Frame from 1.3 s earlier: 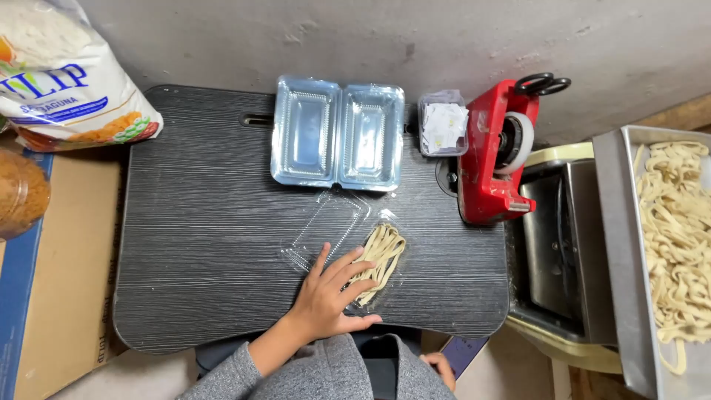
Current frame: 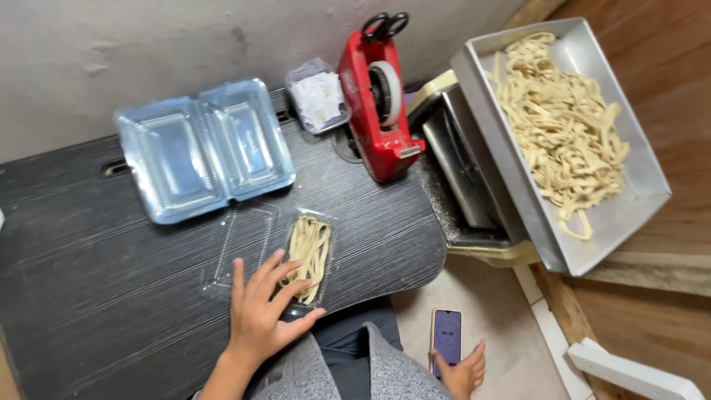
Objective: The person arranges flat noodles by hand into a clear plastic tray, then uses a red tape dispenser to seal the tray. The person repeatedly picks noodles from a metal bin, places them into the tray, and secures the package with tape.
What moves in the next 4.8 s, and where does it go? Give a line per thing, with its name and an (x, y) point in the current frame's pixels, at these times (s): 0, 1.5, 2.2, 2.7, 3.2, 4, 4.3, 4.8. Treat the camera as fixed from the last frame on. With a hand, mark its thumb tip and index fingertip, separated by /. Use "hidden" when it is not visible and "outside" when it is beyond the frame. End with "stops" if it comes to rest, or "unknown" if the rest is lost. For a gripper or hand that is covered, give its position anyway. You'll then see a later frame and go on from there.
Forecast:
short flat noodle piece: hidden (684, 163) (608, 177) (344, 208) (297, 260) hidden hidden hidden
long flat noodle strand: hidden hidden hidden hidden hidden (621, 101) (567, 199) (339, 285)
left hand: (324, 307)/(306, 288) (572, 194)/(565, 182) (599, 185)/(595, 181) (338, 210)/(338, 202) (299, 265)/(298, 254) (320, 259)/(320, 245) (406, 238)/(416, 184) (282, 291)/(302, 282)
right hand: (434, 351)/(485, 343) (692, 146)/(695, 145) (619, 172)/(626, 166) (591, 154)/(590, 134) (501, 117)/(510, 108) (693, 77)/(701, 73) (642, 201)/(631, 181) (369, 273)/(364, 269)

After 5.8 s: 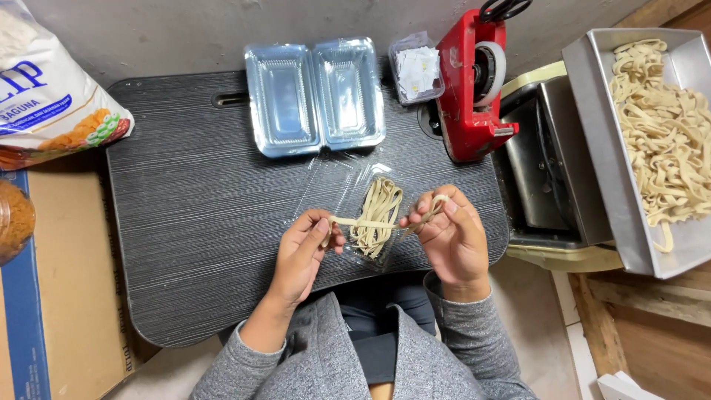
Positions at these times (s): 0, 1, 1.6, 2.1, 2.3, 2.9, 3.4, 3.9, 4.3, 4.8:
long flat noodle strand: (387, 226) (392, 208) (391, 208) (395, 207) (397, 210) (399, 211) (401, 210) (389, 210) (368, 208) (374, 209)
left hand: (323, 223)/(333, 220) (301, 233)/(312, 231) (324, 244)/(322, 215) (307, 228)/(315, 210) (307, 233)/(318, 221) (312, 239)/(322, 226) (298, 234)/(299, 227) (261, 236)/(260, 232) (268, 230)/(269, 224) (311, 221)/(305, 214)
right hand: (447, 202)/(437, 202) (464, 191)/(456, 192) (463, 194)/(454, 194) (468, 194)/(459, 193) (468, 194)/(459, 193) (472, 194)/(464, 196) (478, 194)/(470, 196) (470, 194)/(463, 194) (433, 194)/(427, 194) (436, 196)/(428, 195)

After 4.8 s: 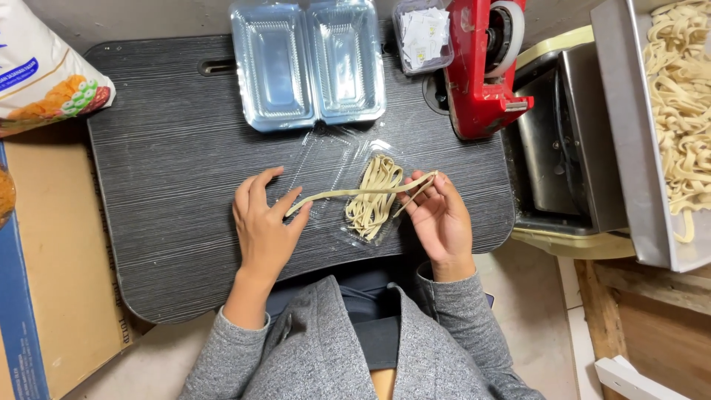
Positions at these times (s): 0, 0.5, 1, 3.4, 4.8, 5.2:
long flat noodle strand: (372, 191) (382, 189) (381, 191) (385, 193) (427, 181) (410, 169)
left hand: (306, 202)/(299, 195) (301, 197)/(298, 197) (254, 194)/(259, 200) unknown
right hand: (438, 179)/(430, 177) (449, 178)/(442, 176) (453, 179)/(445, 177) (466, 177)/(458, 176) (411, 196)/(412, 165) (391, 209)/(405, 171)

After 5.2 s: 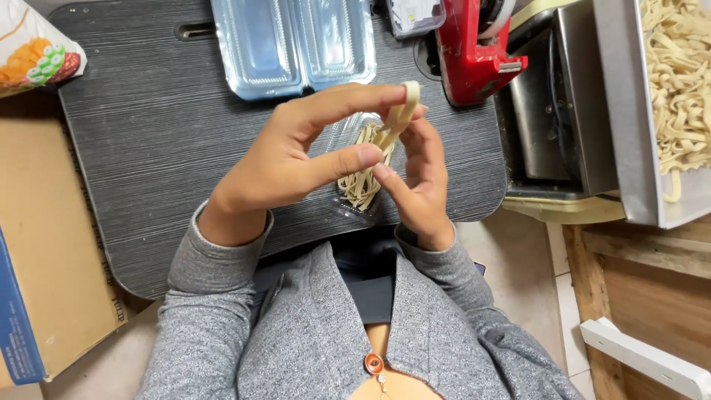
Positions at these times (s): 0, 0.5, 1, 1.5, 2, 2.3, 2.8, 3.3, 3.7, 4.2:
long flat noodle strand: (400, 116) (306, 104) (335, 103) (416, 135) (393, 134) (400, 132) (389, 132) (390, 137) (398, 126) (401, 136)
left hand: (380, 154)/(402, 94) (284, 150)/(300, 74) (321, 146)/(342, 98) (419, 140)/(419, 130) (400, 131)/(396, 102) (405, 141)/(408, 108) (401, 118)/(402, 99) (401, 119)/(400, 101) (397, 126)/(396, 107) (399, 138)/(407, 122)
right hand: (381, 164)/(395, 124) (372, 255)/(366, 253) (370, 229)/(358, 197) (382, 171)/(377, 146) (384, 163)/(365, 154) (386, 160)/(371, 151) (391, 163)/(395, 149) (386, 162)/(384, 160) (405, 163)/(402, 165) (505, 224)/(501, 219)

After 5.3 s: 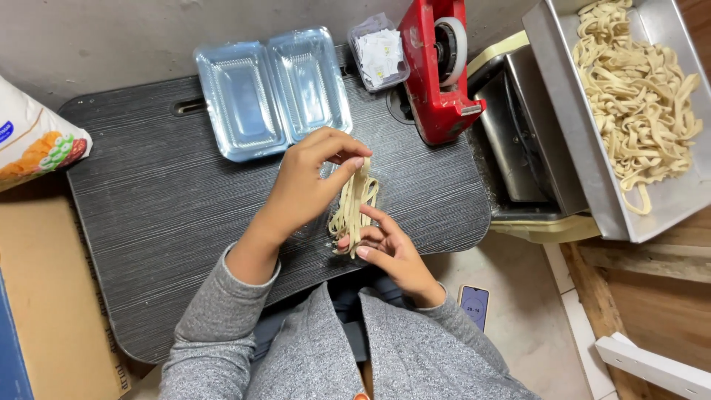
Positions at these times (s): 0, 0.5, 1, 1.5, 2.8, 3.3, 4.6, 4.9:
clear hinged plastic tray of noodles: (343, 214) (343, 214) (343, 214) (343, 214) (344, 201) (329, 206) (320, 218) (337, 229)
long flat noodle strand: (357, 203) (360, 222) (354, 224) (367, 225) hidden hidden hidden hidden
left hand: (363, 162)/(368, 155) (371, 165)/(372, 161) (362, 188)/(361, 186) (358, 246)/(357, 234) (346, 239)/(340, 235) (321, 249)/(317, 239) (307, 262)/(251, 225) (298, 244)/(294, 222)
right hand: (360, 253)/(359, 208) (370, 273)/(354, 244) (368, 271)/(352, 239) (374, 242)/(370, 223) (375, 178)/(379, 174) (372, 201)/(369, 194) (371, 218)/(365, 210) (384, 233)/(378, 224)

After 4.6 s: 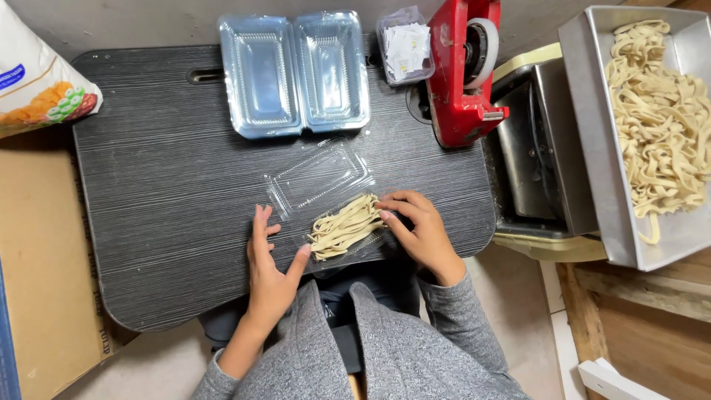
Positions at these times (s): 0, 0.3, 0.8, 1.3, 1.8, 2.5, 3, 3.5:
clear hinged plastic tray of noodles: (336, 208) (351, 221) (349, 179) (317, 175) (309, 172) (310, 173) (311, 175) (325, 173)
left hand: (309, 251)/(258, 207) (303, 232)/(302, 209) (304, 155)/(307, 141) (303, 161)/(307, 143) stops
right hand: (380, 214)/(375, 206) (391, 232)/(386, 222) (370, 186)/(375, 158) (328, 159)/(327, 149) (329, 154)/(331, 150) (330, 150)/(330, 148) (324, 154)/(325, 149) (361, 144)/(365, 146)

